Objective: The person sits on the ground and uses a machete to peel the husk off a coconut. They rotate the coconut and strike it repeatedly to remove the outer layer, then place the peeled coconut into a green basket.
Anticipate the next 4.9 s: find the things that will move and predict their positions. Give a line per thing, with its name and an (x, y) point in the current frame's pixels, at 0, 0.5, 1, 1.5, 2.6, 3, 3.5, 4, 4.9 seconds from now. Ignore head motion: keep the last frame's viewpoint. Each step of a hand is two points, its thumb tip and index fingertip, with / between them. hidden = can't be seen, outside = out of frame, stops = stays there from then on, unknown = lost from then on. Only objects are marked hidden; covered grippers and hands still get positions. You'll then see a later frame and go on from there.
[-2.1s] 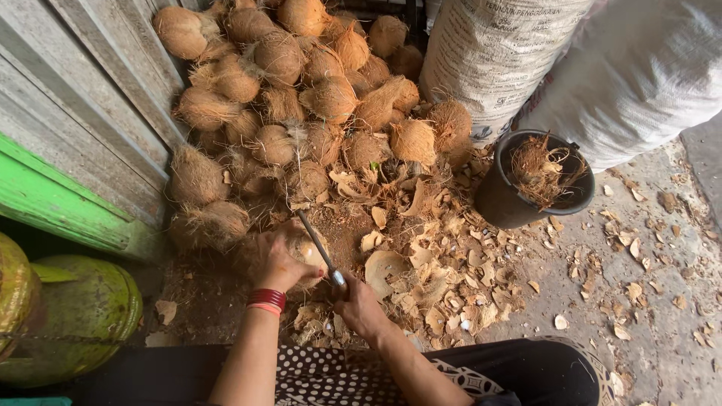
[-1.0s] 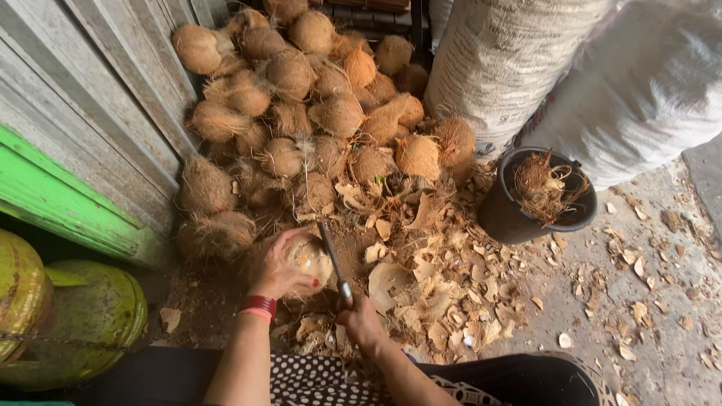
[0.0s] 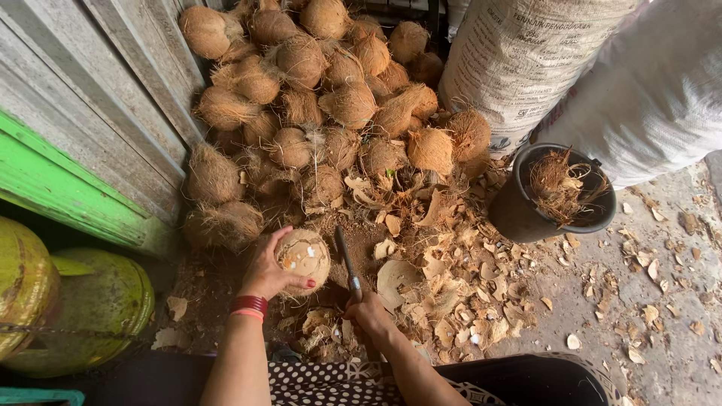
partly shelled coconut: (301, 259) (305, 257) (311, 249) (309, 253) (322, 249) (317, 248) (308, 249) (311, 246) (318, 248)
machete: (349, 267) (341, 262) (347, 255) (348, 266) (348, 252) (345, 255) (339, 241) (327, 255) (336, 245)
left hand: (312, 287)/(291, 229) (319, 282)/(295, 228) (326, 271)/(307, 222) (325, 273)/(307, 225) (340, 270)/(316, 221) (337, 266)/(311, 218) (326, 273)/(308, 224) (328, 281)/(300, 225) (334, 276)/(318, 218)
right hand: (347, 311)/(347, 310) (340, 314)/(342, 310) (346, 302)/(340, 299) (342, 298)/(344, 300) (348, 296)/(343, 292) (355, 296)/(351, 296) (347, 298)/(345, 294) (350, 310)/(343, 294) (351, 301)/(352, 296)

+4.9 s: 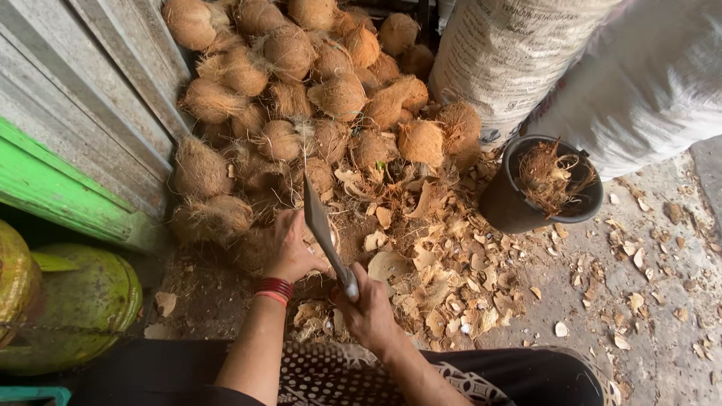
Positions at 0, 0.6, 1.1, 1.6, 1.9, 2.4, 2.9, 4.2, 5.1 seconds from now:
partly shelled coconut: (309, 244) (311, 246) (300, 248) (291, 250) (305, 249) (299, 253) (291, 253) (295, 252) (309, 253)
machete: (327, 240) (301, 253) (325, 238) (344, 257) (292, 256) (302, 256) (343, 258) (341, 252) (344, 257)
left hand: (326, 271)/(308, 214) (327, 262)/(300, 215) (314, 278)/(297, 220) (311, 265)/(277, 222) (313, 273)/(289, 229) (316, 272)/(289, 224) (309, 275)/(279, 223) (309, 271)/(270, 232) (325, 281)/(311, 229)
right hand: (343, 296)/(344, 290) (340, 307)/(333, 297) (341, 301)/(341, 295) (350, 296)/(348, 300) (328, 307)/(325, 300) (324, 305)/(322, 306) (345, 298)/(343, 301) (342, 302)/(342, 302) (348, 306)/(345, 301)

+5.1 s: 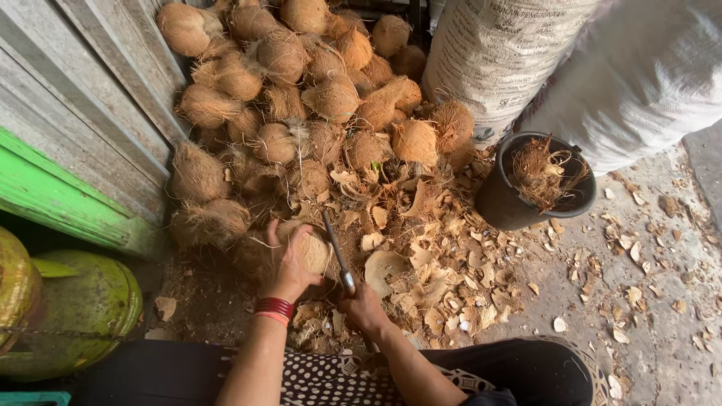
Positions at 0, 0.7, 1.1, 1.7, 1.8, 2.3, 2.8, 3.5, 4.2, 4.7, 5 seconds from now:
partly shelled coconut: (305, 250) (287, 246) (289, 251) (290, 246) (289, 249) (295, 246) (292, 252) (295, 244) (292, 249) stops
machete: (340, 254) (347, 257) (318, 244) (313, 236) (313, 249) (318, 235) (349, 254) (344, 250) (320, 240) (326, 250) (323, 249)
left hand: (320, 278)/(306, 226) (307, 258)/(264, 232) (315, 273)/(276, 226) (310, 279)/(288, 224) (314, 276)/(290, 225) (299, 271)/(293, 227) (302, 275)/(294, 222) (303, 269)/(279, 214) (301, 278)/(285, 231) (302, 275)/(285, 231) (304, 276)/(280, 237)
right hand: (344, 302)/(341, 298) (343, 301)/(343, 302) (329, 296)/(328, 296) (333, 298)/(330, 293) (332, 296)/(330, 290) (330, 298)/(332, 296) (345, 295)/(344, 295) (342, 295)/(340, 292) (330, 298)/(328, 292) (324, 303)/(326, 299) (325, 303)/(328, 299)

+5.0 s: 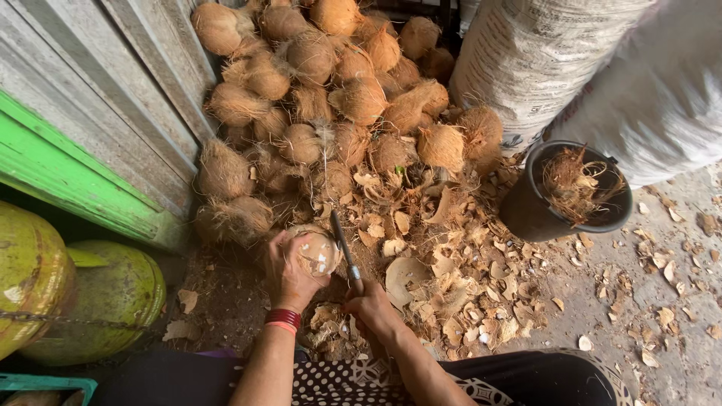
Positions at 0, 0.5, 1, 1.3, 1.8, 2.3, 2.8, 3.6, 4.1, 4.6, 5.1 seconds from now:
partly shelled coconut: (312, 253) (317, 253) (296, 250) (305, 256) (308, 254) (318, 248) (319, 248) (313, 247) (319, 244) (321, 245) (314, 242)
machete: (346, 251) (357, 240) (367, 258) (347, 267) (347, 264) (366, 258) (378, 254) (325, 239) (354, 234) (350, 243) (362, 252)
left hand: (326, 277)/(304, 237) (334, 276)/(309, 239) (311, 254)/(275, 239) (313, 260)/(285, 234) (326, 278)/(291, 221) (329, 279)/(308, 215) (329, 273)/(308, 216) (328, 274)/(308, 215) (327, 270)/(313, 211) (329, 269)/(316, 211) (327, 268)/(303, 219)
right hand: (346, 306)/(349, 302) (354, 296)/(360, 293) (361, 303)/(363, 298) (355, 312)/(353, 306) (353, 311)/(350, 306) (366, 296)/(363, 299) (368, 296)/(368, 296) (352, 304)/(352, 302) (358, 300)/(361, 294) (355, 294)/(358, 289) (361, 299)/(360, 295)

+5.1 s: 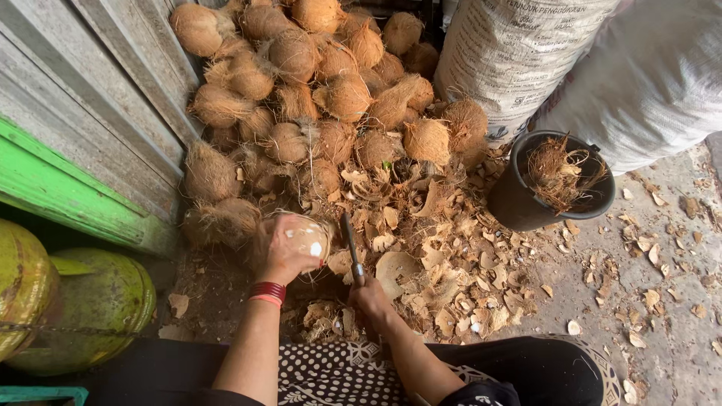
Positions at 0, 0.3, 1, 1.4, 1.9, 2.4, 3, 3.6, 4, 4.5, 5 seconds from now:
machete: (352, 249) (336, 256) (355, 244) (332, 247) (319, 239) (347, 245) (345, 242) (330, 245) (331, 245) (346, 252) (339, 251)
left hand: (317, 266)/(291, 219) (313, 269)/(280, 223) (319, 269)/(298, 222) (318, 265)/(293, 222) (326, 261)/(299, 223) (331, 265)/(306, 222) (330, 269)/(304, 228) (323, 256)/(292, 220) (315, 260)/(283, 226) (314, 268)/(282, 229) (316, 266)/(291, 221)
right hand: (353, 296)/(352, 292) (343, 309)/(344, 304) (357, 288)/(353, 289) (337, 297)/(337, 292) (341, 301)/(341, 299) (345, 302)/(345, 296) (343, 301)/(349, 294) (340, 294)/(340, 288) (342, 300)/(341, 292) (352, 294)/(347, 299) (348, 299)/(343, 296)

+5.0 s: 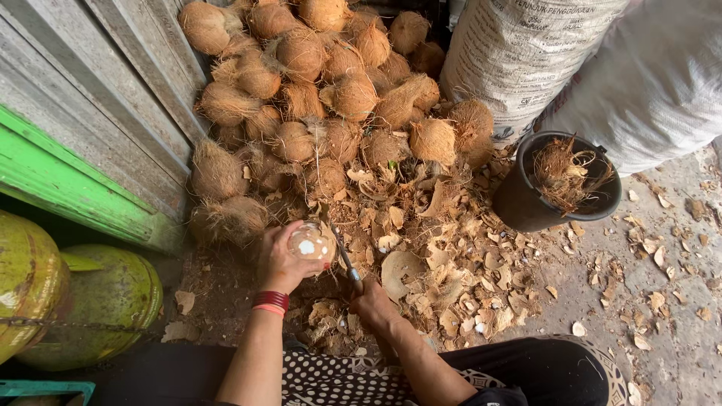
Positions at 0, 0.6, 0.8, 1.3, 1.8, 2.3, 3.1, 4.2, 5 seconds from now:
partly shelled coconut: (310, 245) (310, 247) (309, 250) (311, 250) (318, 246) (316, 242) (322, 244) (307, 250) (309, 262)
machete: (345, 257) (372, 240) (363, 225) (338, 229) (350, 245) (366, 251) (350, 242) (328, 230) (362, 233)
left hand: (322, 273)/(298, 227) (327, 271)/(303, 228) (325, 269)/(295, 230) (329, 266)/(295, 233) (337, 263)/(307, 226) (327, 267)/(305, 225) (336, 267)/(325, 228) (319, 279)/(302, 230) (310, 288)/(313, 243)
right hand: (353, 306)/(349, 303) (369, 288)/(370, 289) (357, 292)/(360, 291) (352, 300)/(352, 295) (356, 304)/(355, 299) (367, 299)/(363, 301) (356, 306)/(356, 299) (347, 300)/(341, 297) (346, 293)/(349, 292)

